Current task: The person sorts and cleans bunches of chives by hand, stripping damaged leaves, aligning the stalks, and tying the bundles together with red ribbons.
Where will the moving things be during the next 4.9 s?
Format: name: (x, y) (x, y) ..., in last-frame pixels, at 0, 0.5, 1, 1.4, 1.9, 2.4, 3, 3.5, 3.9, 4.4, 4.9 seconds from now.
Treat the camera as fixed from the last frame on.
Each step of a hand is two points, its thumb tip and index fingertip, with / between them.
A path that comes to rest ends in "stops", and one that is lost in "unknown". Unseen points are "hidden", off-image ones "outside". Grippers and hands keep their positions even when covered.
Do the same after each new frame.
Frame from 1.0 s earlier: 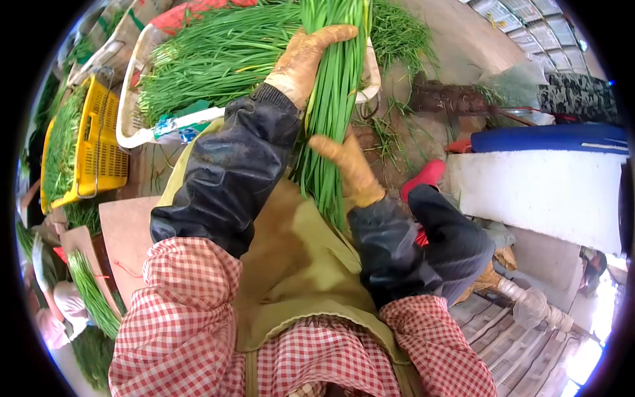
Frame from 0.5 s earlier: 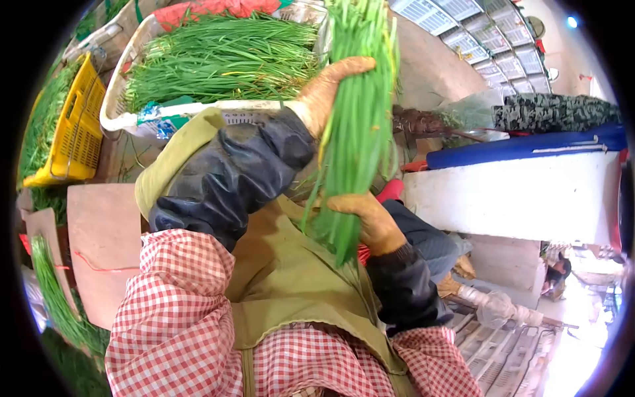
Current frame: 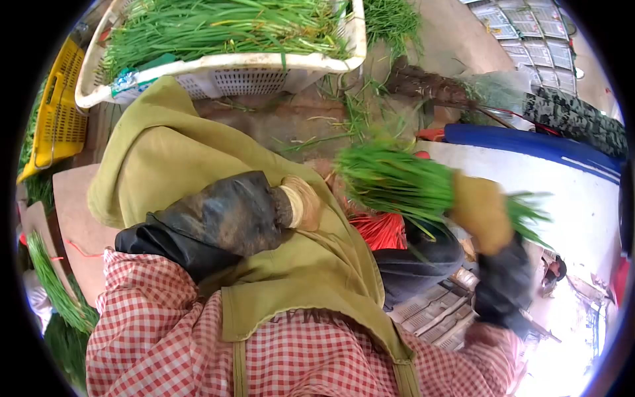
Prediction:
bunch of green chives: (422, 187) (391, 136) (425, 116) (382, 171) (362, 138) (410, 111) (349, 146) (356, 147) (427, 125) (409, 144) (366, 115)
left hand: (322, 225)/(315, 207) (313, 209)/(304, 188) (315, 185)/(303, 165) (314, 139)/(294, 122) (321, 146)/(305, 134) (399, 137)/(409, 170) (345, 162)/(348, 169) (333, 190)/(323, 192) (428, 115)/(412, 110) (392, 130)/(402, 112) (307, 83)/(350, 30)
right hand: (448, 196)/(450, 181) (429, 118)/(428, 105) (425, 156)/(430, 142) (397, 189)/(392, 175) (394, 141)/(397, 139) (409, 139)/(412, 142) (374, 156)/(345, 158) (363, 135)/(354, 131) (345, 162)/(336, 160) (402, 153)/(390, 124) (378, 135)/(366, 123)

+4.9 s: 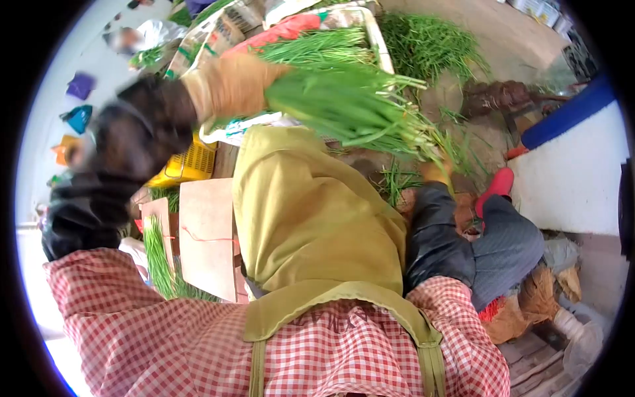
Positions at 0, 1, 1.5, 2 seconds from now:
bunch of green chives: (332, 107) (267, 145) (295, 160) (290, 151)
handful of damaged chive leaves: hidden hidden (465, 128) (400, 114)
left hand: (273, 98)/(295, 67) (200, 167)/(207, 128) (237, 195)/(238, 161) (247, 204)/(234, 172)
right hand: (440, 151)/(428, 143) (343, 131)/(336, 133) (471, 110)/(471, 117) (419, 107)/(409, 107)

